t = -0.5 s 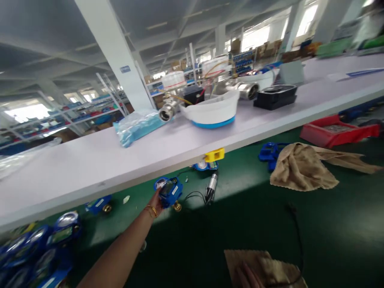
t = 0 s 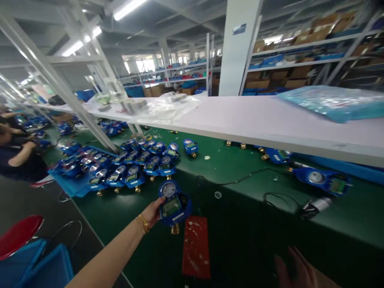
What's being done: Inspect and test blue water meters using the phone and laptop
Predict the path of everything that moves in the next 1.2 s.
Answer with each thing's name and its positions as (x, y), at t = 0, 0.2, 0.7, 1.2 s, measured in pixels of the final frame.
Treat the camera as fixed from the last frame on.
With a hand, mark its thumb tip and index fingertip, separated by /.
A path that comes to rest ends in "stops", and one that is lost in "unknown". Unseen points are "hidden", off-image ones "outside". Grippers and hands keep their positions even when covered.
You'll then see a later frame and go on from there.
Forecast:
blue water meter: (173, 205) (155, 220) (148, 230) (150, 229)
left hand: (168, 196)/(172, 199) (149, 214)/(151, 216) (145, 222)/(150, 228) (145, 222)/(150, 227)

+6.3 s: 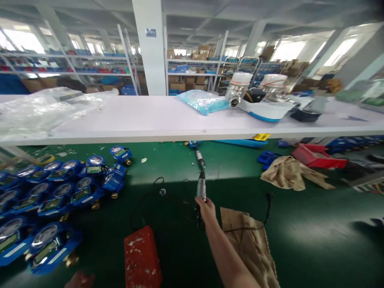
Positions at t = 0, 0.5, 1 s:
silver and black electric screwdriver: (201, 194) (151, 253) (133, 258)
right hand: (197, 196)/(198, 200) (151, 283)/(154, 265) unknown

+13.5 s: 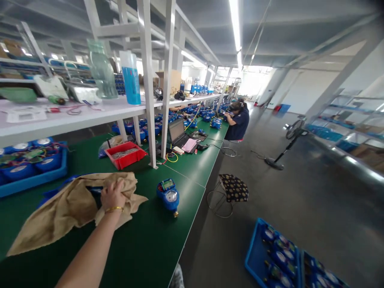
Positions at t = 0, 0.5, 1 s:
crumpled tan cloth: (84, 202) (148, 166) (143, 171)
left hand: (120, 189)/(123, 180) (145, 159)/(138, 151) (170, 191)/(152, 203)

